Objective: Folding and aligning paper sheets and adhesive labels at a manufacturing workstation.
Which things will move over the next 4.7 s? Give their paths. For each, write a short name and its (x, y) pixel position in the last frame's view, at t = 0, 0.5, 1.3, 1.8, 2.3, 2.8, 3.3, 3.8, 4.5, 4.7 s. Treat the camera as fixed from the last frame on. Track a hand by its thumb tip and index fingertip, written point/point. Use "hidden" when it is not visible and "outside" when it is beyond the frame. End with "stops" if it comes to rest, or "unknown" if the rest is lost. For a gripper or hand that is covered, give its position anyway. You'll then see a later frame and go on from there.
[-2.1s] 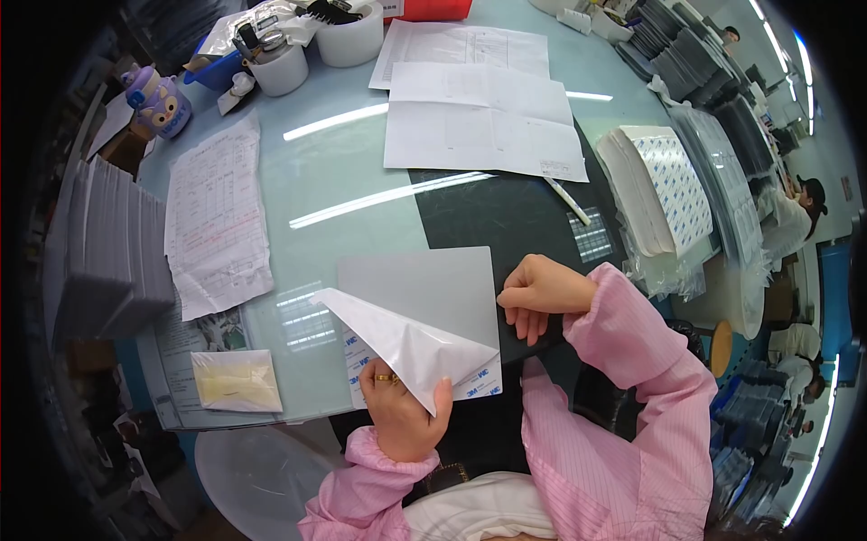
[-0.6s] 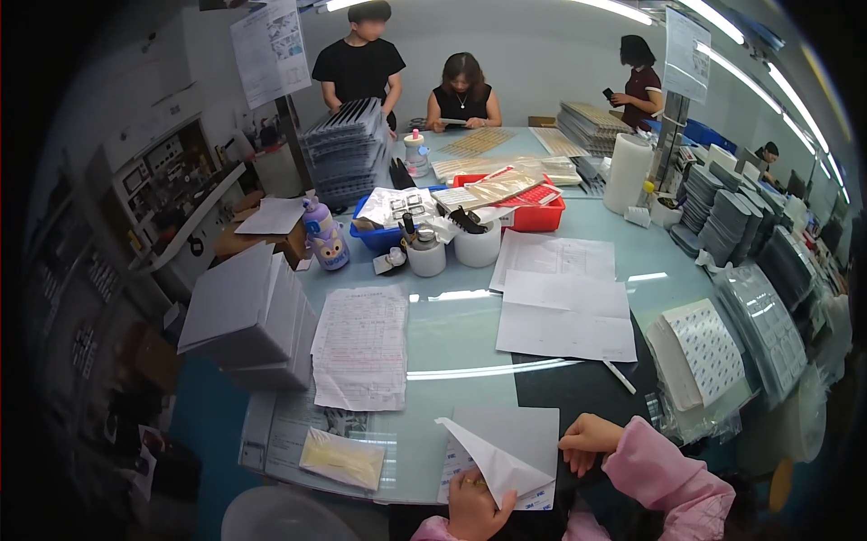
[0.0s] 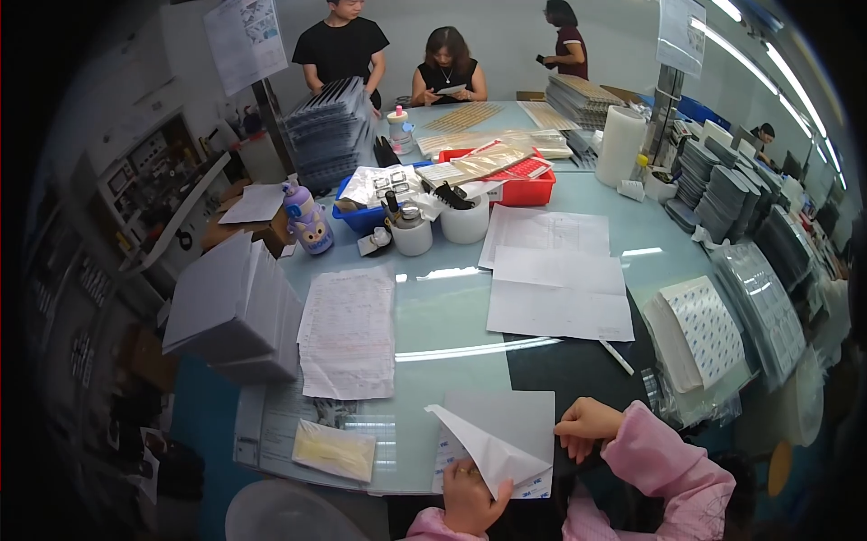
right hand: (559, 432)/(567, 447) (559, 431)/(567, 446) (570, 424)/(566, 427) (562, 413)/(567, 428) (562, 432)/(573, 445) stops

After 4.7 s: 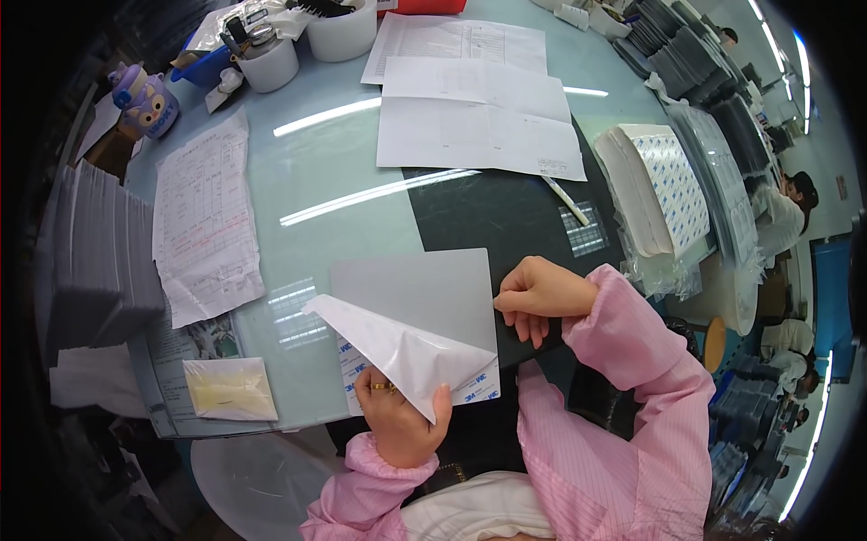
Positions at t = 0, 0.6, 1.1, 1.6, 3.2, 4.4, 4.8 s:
right hand: (506, 304)/(518, 324) (499, 305)/(516, 324) (507, 305)/(518, 323) (506, 304)/(517, 323) (524, 323)/(510, 311) (499, 303)/(513, 315) (500, 303)/(513, 317)

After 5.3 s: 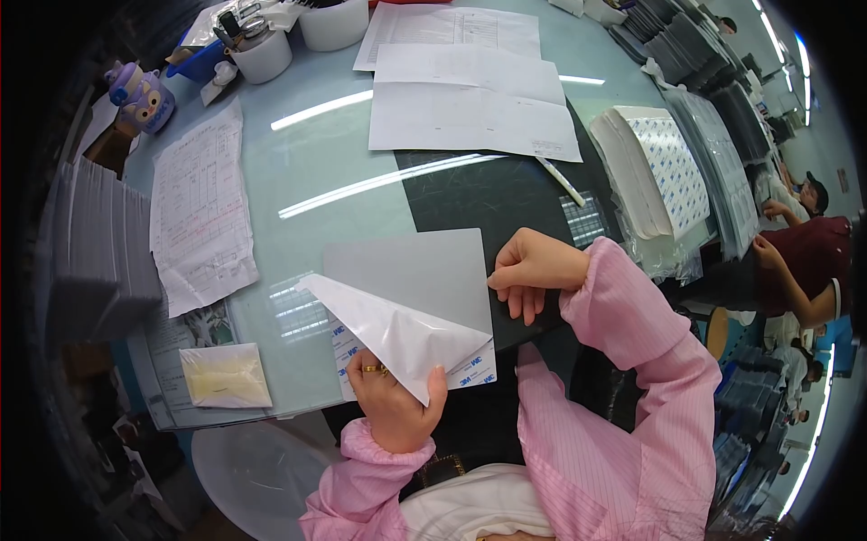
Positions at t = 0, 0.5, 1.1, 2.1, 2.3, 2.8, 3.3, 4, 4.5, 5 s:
white 3M-printed backing paper of adhesive sheet: (400, 335) (401, 335) (400, 336) (399, 337) (398, 337) (395, 338) (394, 334) (400, 316) (409, 316) (393, 318)
right hand: (493, 284)/(508, 299) (494, 284)/(510, 298) (498, 285)/(511, 299) (495, 283)/(510, 297) (496, 284)/(511, 297) (487, 281)/(500, 297) (481, 275)/(496, 294) (490, 258)/(498, 281) (493, 254)/(498, 278) (495, 251)/(497, 271)

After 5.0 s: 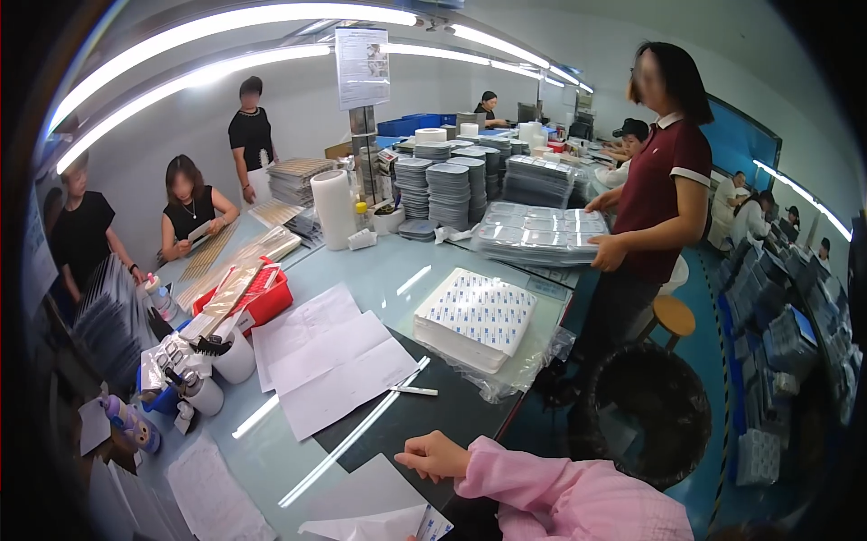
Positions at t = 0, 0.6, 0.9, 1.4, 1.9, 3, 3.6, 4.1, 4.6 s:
white 3M-printed backing paper of adhesive sheet: (373, 526) (373, 526) (372, 529) (373, 528) (371, 527) (415, 513) hidden hidden (412, 520)
left hand: (415, 537)/(382, 532) (418, 538)/(381, 534) (419, 538)/(385, 532) (420, 538)/(382, 531) (417, 538)/(375, 531) (427, 532)/(386, 522) (434, 528)/(398, 512) (428, 539)/(394, 521) outside/(367, 535)

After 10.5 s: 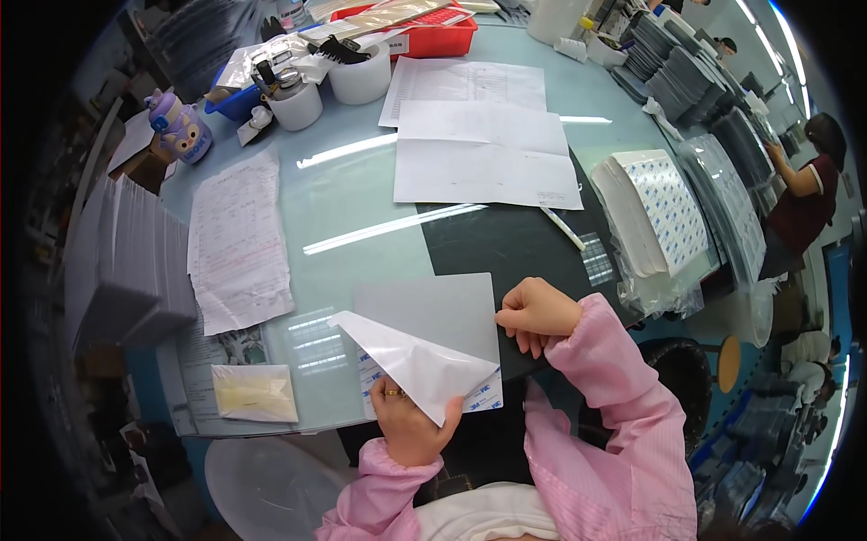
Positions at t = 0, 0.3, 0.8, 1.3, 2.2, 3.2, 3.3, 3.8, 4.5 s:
right hand: (504, 320)/(518, 335) (503, 323)/(519, 337) (504, 322)/(522, 336) (504, 322)/(522, 336) (504, 322)/(521, 338) (504, 323)/(523, 338) (505, 324)/(523, 338) (503, 324)/(522, 340) (518, 289)/(525, 314)

